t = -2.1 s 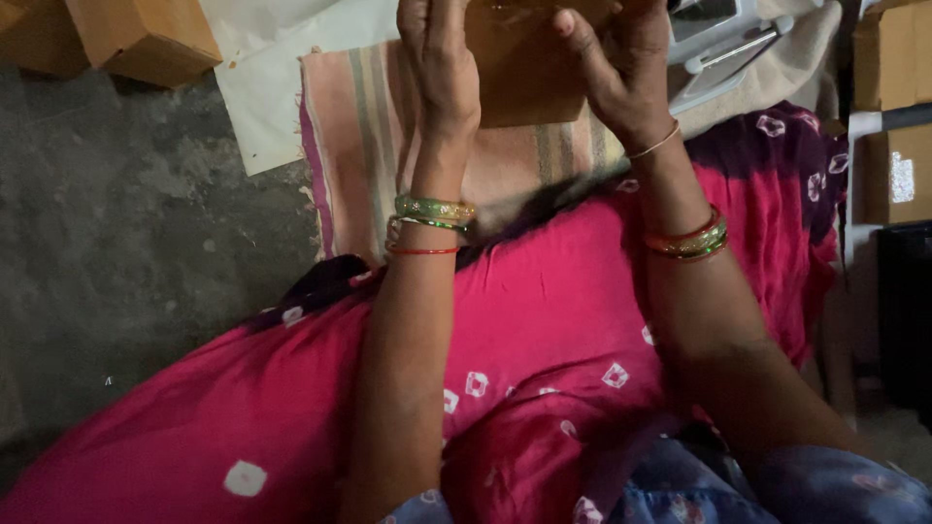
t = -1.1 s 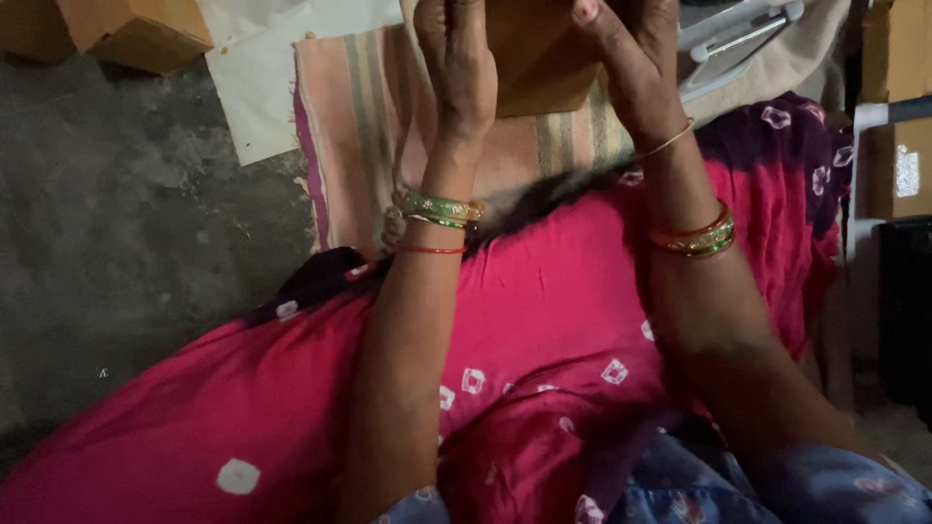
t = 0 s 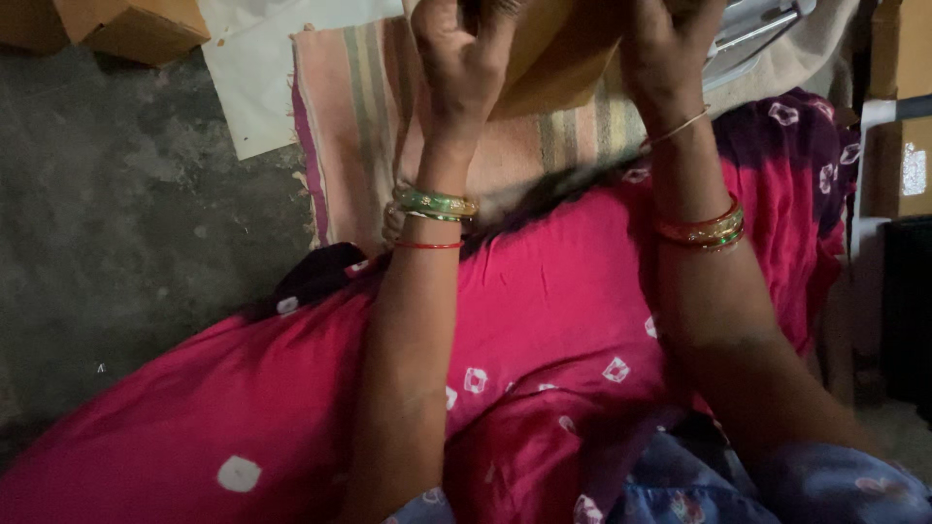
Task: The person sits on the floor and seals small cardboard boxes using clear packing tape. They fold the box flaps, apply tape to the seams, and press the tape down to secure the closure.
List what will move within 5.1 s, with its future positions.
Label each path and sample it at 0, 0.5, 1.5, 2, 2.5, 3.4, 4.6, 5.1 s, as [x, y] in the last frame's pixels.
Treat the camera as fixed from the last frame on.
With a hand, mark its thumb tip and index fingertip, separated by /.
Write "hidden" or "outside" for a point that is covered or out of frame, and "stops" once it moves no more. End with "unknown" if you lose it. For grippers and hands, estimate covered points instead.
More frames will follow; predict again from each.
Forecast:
small brown cardboard box with taped ends: [561, 52] [555, 51] [538, 71] [526, 57] [523, 56] [527, 57] [512, 38] [519, 46]
left hand: outside outside/[498, 1] outside outside outside/[446, 2] outside/[449, 13] outside outside

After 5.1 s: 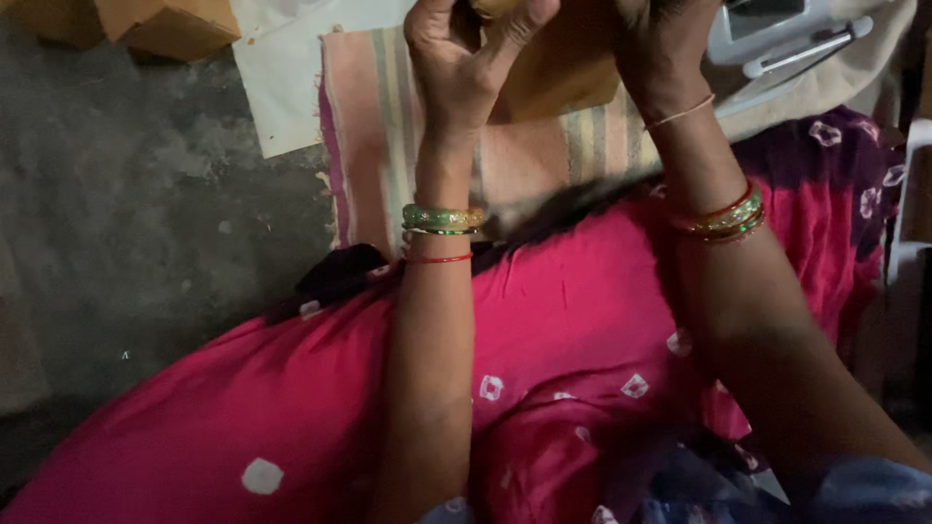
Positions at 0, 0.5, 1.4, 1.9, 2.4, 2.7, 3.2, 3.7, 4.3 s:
small brown cardboard box with taped ends: [556, 58] [560, 59] [477, 77] [492, 73] [498, 74] [499, 46] [516, 32] [515, 34] [510, 87]
left hand: [542, 7]/outside [549, 7]/outside [402, 45]/[382, 82] [400, 59]/[393, 47] [403, 46]/[405, 37] [388, 33]/[407, 19] [403, 24]/[431, 11] [409, 20]/outside [429, 31]/[444, 40]
right hand: outside outside [574, 28]/[598, 2] outside [585, 4]/[572, 9] outside outside outside [546, 108]/[555, 49]

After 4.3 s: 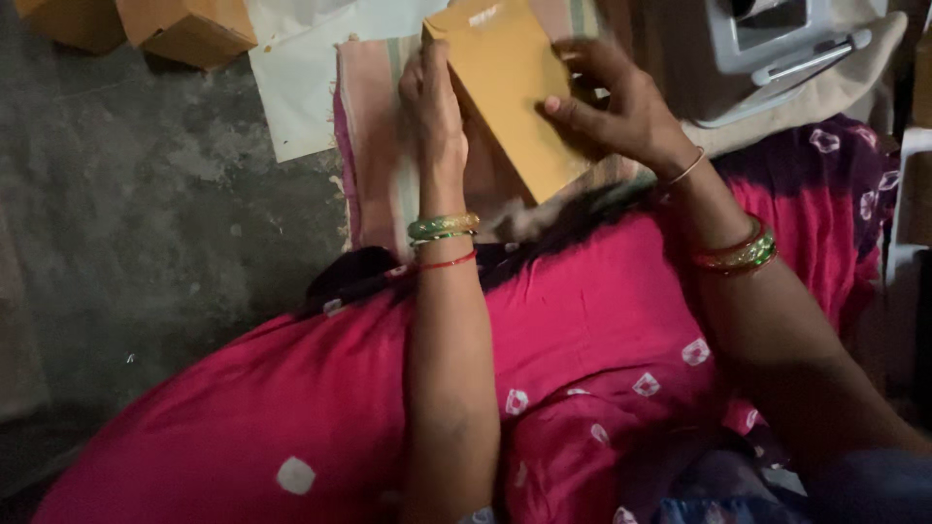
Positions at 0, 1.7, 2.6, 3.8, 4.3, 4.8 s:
small brown cardboard box with taped ends: [521, 90] [537, 75] [545, 64] [523, 93] [517, 81] [531, 81]
left hand: [443, 36]/[456, 46] [498, 56]/[453, 20] [490, 41]/[464, 4] [461, 43]/[436, 16] [457, 38]/[444, 15] [465, 29]/outside

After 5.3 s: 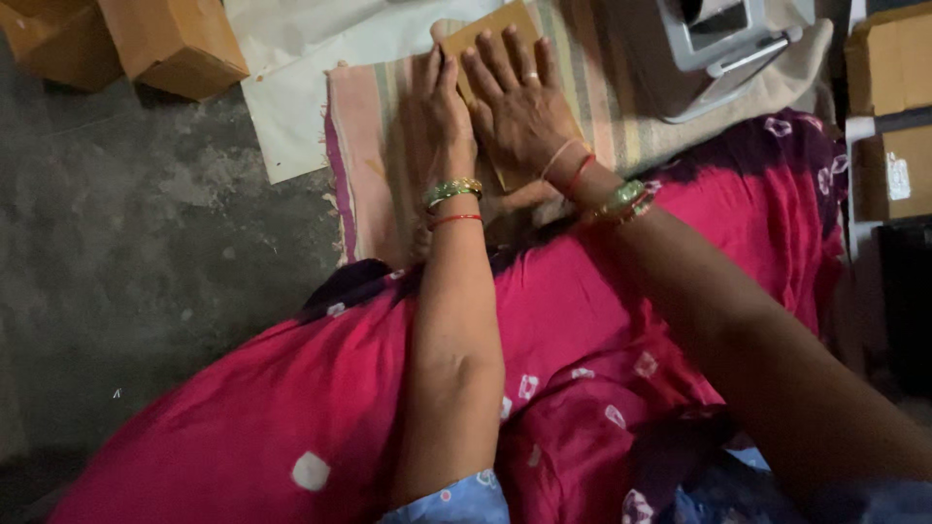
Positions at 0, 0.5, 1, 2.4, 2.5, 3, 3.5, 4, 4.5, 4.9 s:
small brown cardboard box with taped ends: [514, 96] [521, 96] [519, 96] [496, 86] [495, 93] [508, 87] [509, 86] [557, 25] hidden hidden
small brown cardboard box with loose flaps: [891, 64] [891, 64] [891, 64] [891, 64] [891, 64] [891, 64] [891, 64] [891, 64] [891, 64] [911, 48]
left hand: [449, 57]/[442, 34] [429, 59]/[443, 35] [475, 59]/[453, 29] [514, 52]/[451, 34] [520, 50]/[451, 30] [524, 62]/[450, 30] [425, 62]/[396, 82] [408, 29]/outside [547, 71]/[545, 66] [547, 73]/[544, 67]
right hand: [475, 102]/[475, 48] [456, 72]/[471, 10] [489, 134]/[533, 66] [475, 102]/[468, 37] [475, 108]/[469, 38] [502, 120]/[529, 43] [548, 84]/[575, 61] [630, 60]/[658, 4] outside [889, 54]/[914, 46]

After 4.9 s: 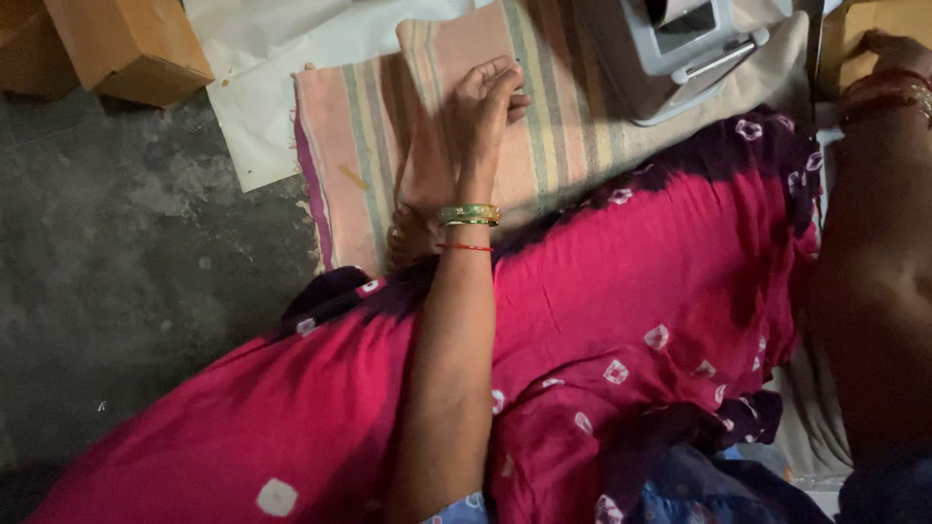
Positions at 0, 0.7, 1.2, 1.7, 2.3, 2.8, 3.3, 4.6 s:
small brown cardboard box with loose flaps: [871, 44] [619, 29] [467, 71] [454, 81] [472, 86] [412, 74] [421, 79] [372, 80]
left hand: [512, 70]/[511, 64] [418, 37]/[448, 10] [485, 49]/[454, 1] [449, 70]/[417, 22] [448, 74]/[416, 31] [359, 84]/[418, 27] [348, 58]/[439, 24] [312, 102]/[362, 60]
right hand: [863, 41]/[887, 33] outside [468, 136]/[478, 35] [512, 74]/[493, 36] [462, 137]/[486, 43] [478, 126]/[491, 53] [500, 107]/[501, 68] [523, 96]/[516, 84]

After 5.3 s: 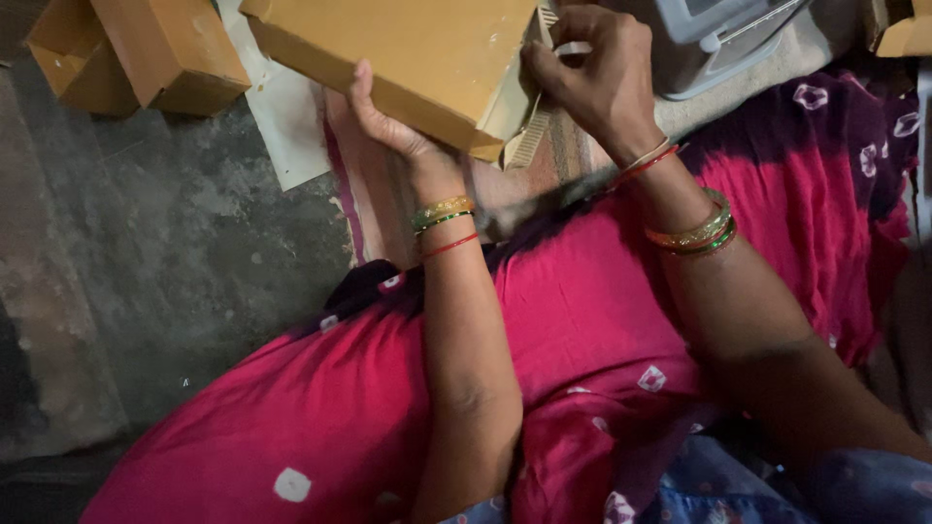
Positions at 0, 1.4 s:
small brown cardboard box with loose flaps: [405, 58] [496, 26]
left hand: [358, 71]/[382, 33] [507, 64]/[440, 8]
right hand: [537, 47]/[544, 38] [561, 36]/outside

